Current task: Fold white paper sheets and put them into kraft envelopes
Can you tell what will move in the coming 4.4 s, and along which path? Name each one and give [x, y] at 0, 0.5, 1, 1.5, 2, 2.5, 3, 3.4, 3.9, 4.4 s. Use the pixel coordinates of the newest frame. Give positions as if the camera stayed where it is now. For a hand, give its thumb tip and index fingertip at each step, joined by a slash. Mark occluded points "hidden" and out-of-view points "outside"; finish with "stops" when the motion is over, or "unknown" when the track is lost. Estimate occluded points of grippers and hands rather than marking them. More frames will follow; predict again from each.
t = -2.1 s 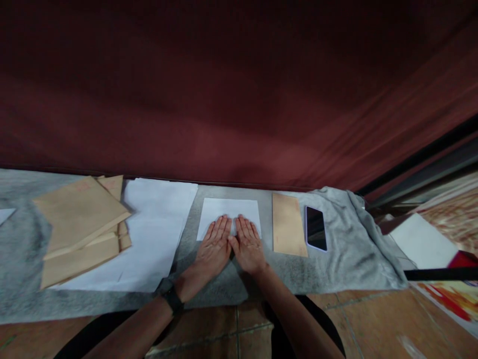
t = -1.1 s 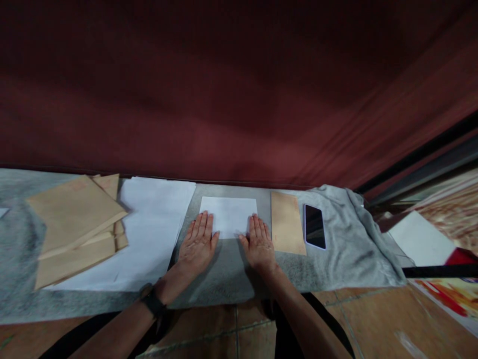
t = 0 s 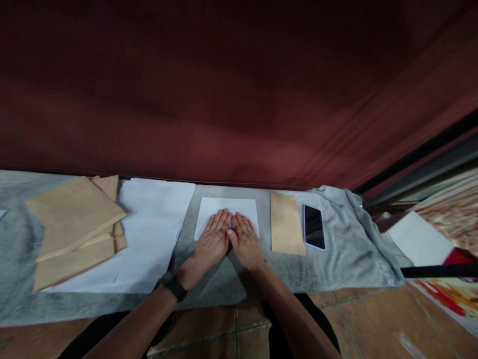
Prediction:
left hand: [225, 233]/[230, 217] [227, 224]/[230, 208] [224, 217]/[225, 204] [217, 215]/[215, 201] [214, 216]/[208, 202] [210, 220]/[205, 205] [221, 231]/[222, 214] [221, 236]/[224, 218] [218, 232]/[214, 215] [214, 229]/[209, 212]
right hand: [229, 233]/[232, 217] [230, 223]/[231, 211] [231, 215]/[235, 205] [239, 214]/[246, 203] [244, 215]/[253, 204] [247, 217]/[257, 206] [230, 231]/[233, 215] [229, 236]/[234, 219] [239, 233]/[244, 217] [244, 232]/[250, 217]

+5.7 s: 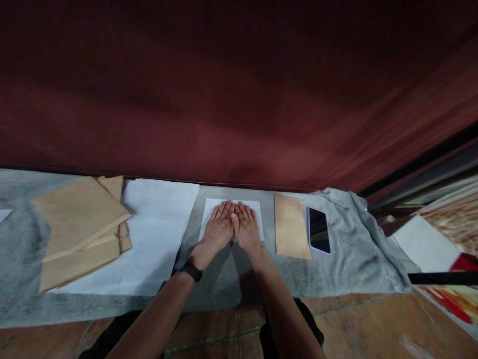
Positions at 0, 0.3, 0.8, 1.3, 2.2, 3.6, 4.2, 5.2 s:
left hand: [231, 220]/[233, 208] [229, 217]/[230, 204] [227, 215]/[225, 202] [224, 215]/[219, 201] [220, 220]/[211, 205] [237, 246]/[234, 226] [230, 244]/[231, 225] [236, 245]/[232, 224]
right hand: [232, 216]/[235, 206] [232, 214]/[235, 204] [235, 212]/[242, 202] [241, 213]/[251, 203] [247, 217]/[258, 206] [250, 219]/[260, 207] [235, 235]/[238, 218] [246, 235]/[255, 217]

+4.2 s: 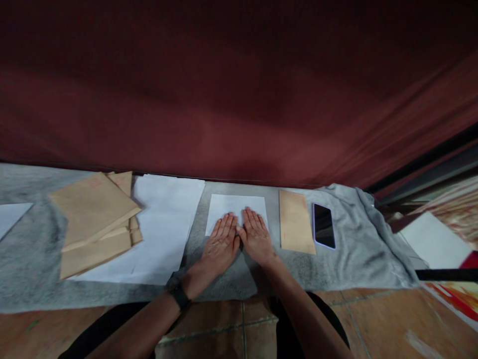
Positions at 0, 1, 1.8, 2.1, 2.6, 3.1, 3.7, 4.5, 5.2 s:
folded white paper sheet: [238, 214] [238, 214] [238, 214] [238, 214] [238, 214] [238, 214] [238, 214] [234, 190] [231, 203]
left hand: [235, 238]/[236, 220] [241, 239]/[237, 218] [240, 232]/[238, 215] [238, 225]/[239, 210] [238, 217]/[239, 203] [230, 214]/[230, 199] [227, 218]/[224, 203] [230, 202]/[236, 199] [218, 204]/[215, 197]
right hand: [240, 229]/[243, 212] [251, 229]/[260, 212] [245, 223]/[247, 210] [242, 220]/[243, 209] [242, 213]/[243, 202] [251, 211]/[258, 201] [265, 215]/[266, 212] [268, 201]/[263, 203] [257, 211]/[258, 206]

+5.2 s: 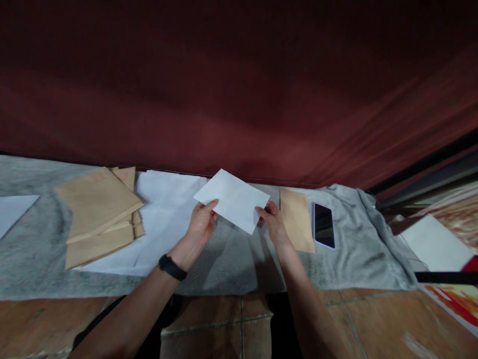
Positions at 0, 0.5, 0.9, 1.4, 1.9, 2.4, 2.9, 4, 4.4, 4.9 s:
folded white paper sheet: [232, 200] [240, 213] stops
left hand: [219, 201]/[217, 194] [218, 219]/[214, 198] [221, 220]/[219, 205] [234, 232]/[240, 215] [228, 229]/[227, 212] [226, 227]/[220, 210] [224, 224]/[214, 208] [236, 214]/[237, 200] [232, 212]/[231, 197] [228, 210]/[222, 196]
right hand: [258, 209]/[259, 204] [263, 210]/[264, 203] [261, 209]/[264, 198] [235, 229]/[239, 213] [242, 231]/[252, 214] [250, 231]/[261, 215] [252, 229]/[264, 215] [239, 213]/[243, 202] [241, 211]/[249, 200] [248, 212]/[259, 201]

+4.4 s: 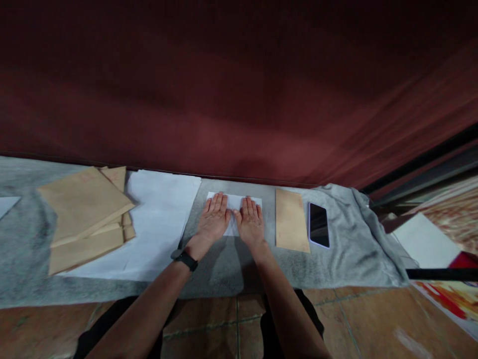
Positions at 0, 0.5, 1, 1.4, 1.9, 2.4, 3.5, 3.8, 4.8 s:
left hand: [227, 212]/[226, 197] [223, 211]/[217, 197] [219, 211]/[210, 197] [232, 214]/[233, 200] [231, 211]/[233, 199] [227, 208]/[225, 195] [219, 210]/[210, 196] [218, 212]/[208, 198] [224, 227]/[224, 210]
right hand: [236, 212]/[244, 200] [243, 212]/[254, 201] [247, 213]/[260, 203] [239, 209]/[242, 200] [232, 209]/[236, 199] [236, 208]/[245, 198] [246, 213]/[258, 202] [248, 214]/[260, 203] [233, 228]/[239, 211]

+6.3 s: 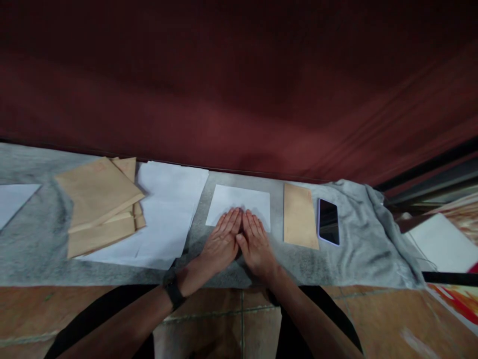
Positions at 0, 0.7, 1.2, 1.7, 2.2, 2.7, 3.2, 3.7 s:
left hand: [235, 235]/[240, 214] [235, 238]/[236, 217] [236, 235]/[228, 212] [235, 230]/[222, 208] [230, 226]/[219, 206] [238, 230]/[242, 211] [235, 222]/[237, 206] [233, 218]/[228, 202]
right hand: [239, 238]/[244, 215] [239, 241]/[249, 219] [245, 238]/[259, 217] [249, 237]/[264, 216] [252, 236]/[267, 216] [243, 229]/[246, 211] [240, 223]/[246, 207] [242, 222]/[253, 206]

